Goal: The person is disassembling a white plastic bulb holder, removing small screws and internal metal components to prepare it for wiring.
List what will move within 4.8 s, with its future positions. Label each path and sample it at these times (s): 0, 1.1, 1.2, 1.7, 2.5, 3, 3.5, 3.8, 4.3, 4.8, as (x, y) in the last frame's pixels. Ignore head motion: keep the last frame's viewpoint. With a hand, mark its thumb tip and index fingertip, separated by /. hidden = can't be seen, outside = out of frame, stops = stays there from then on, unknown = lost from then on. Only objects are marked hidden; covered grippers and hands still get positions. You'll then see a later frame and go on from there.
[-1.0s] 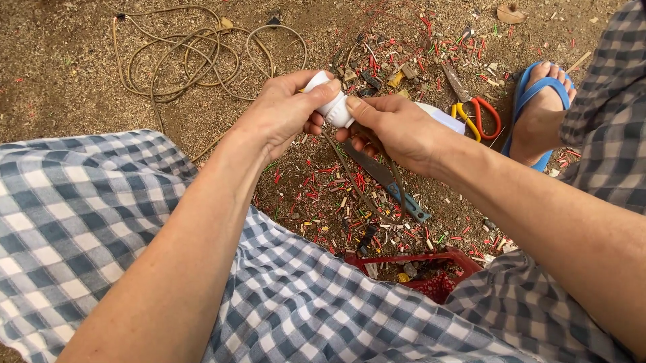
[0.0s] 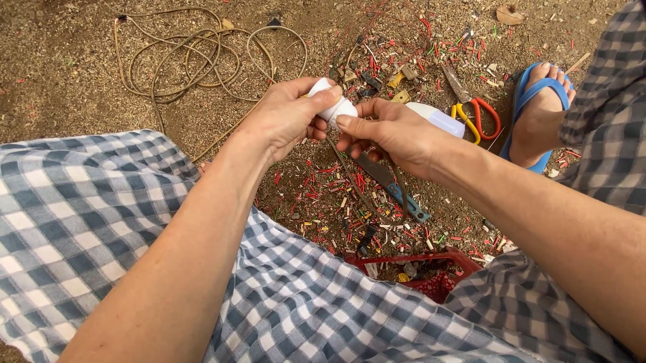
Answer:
white plastic bulb holder: (333, 104) (338, 110) (336, 113) (336, 114) (335, 117) (336, 118) (349, 120) (357, 135) (355, 133) (358, 139)
left hand: (335, 91)/(331, 86) (341, 102)/(338, 96) (342, 102)/(338, 96) (342, 103)/(337, 98) (339, 107)/(337, 101) (341, 105)/(338, 106) (364, 96)/(348, 106) (355, 102)/(347, 114) (354, 92)/(342, 117) (359, 118)/(345, 128)
right hand: (340, 116)/(346, 124) (346, 120)/(352, 127) (351, 108)/(350, 131) (348, 113)/(349, 133) (345, 114)/(349, 131) (346, 116)/(353, 133) (335, 134)/(352, 140) (346, 157)/(360, 157) (343, 157)/(360, 160) (344, 171)/(362, 171)

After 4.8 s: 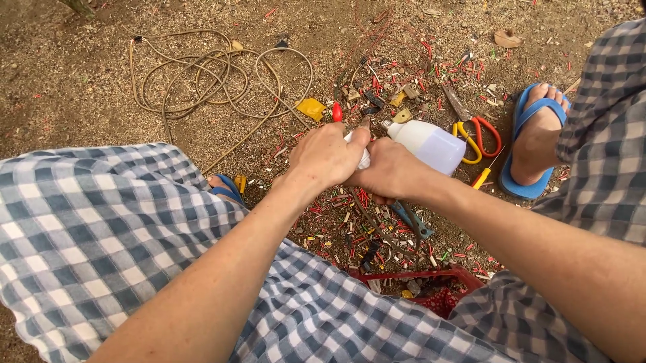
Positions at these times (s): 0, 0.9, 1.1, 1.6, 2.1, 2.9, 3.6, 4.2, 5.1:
white plastic bulb holder: (359, 152) (363, 161) (360, 170) (362, 169) (362, 165) (358, 154) stops
left hand: (361, 132)/(347, 141) (356, 136)/(356, 165) (356, 132)/(350, 166) (355, 142)/(352, 171) (358, 139)/(355, 166) (357, 136)/(352, 160) (352, 128)/(349, 143) (358, 131)/(353, 135) (358, 133)/(357, 138)
right hand: (346, 182)/(363, 182) (347, 187)/(362, 186) (346, 193)/(360, 193) (342, 189)/(354, 186) (340, 188)/(351, 180) (328, 179)/(339, 161) (331, 180)/(345, 165) (338, 187)/(347, 182) (337, 191)/(346, 182)

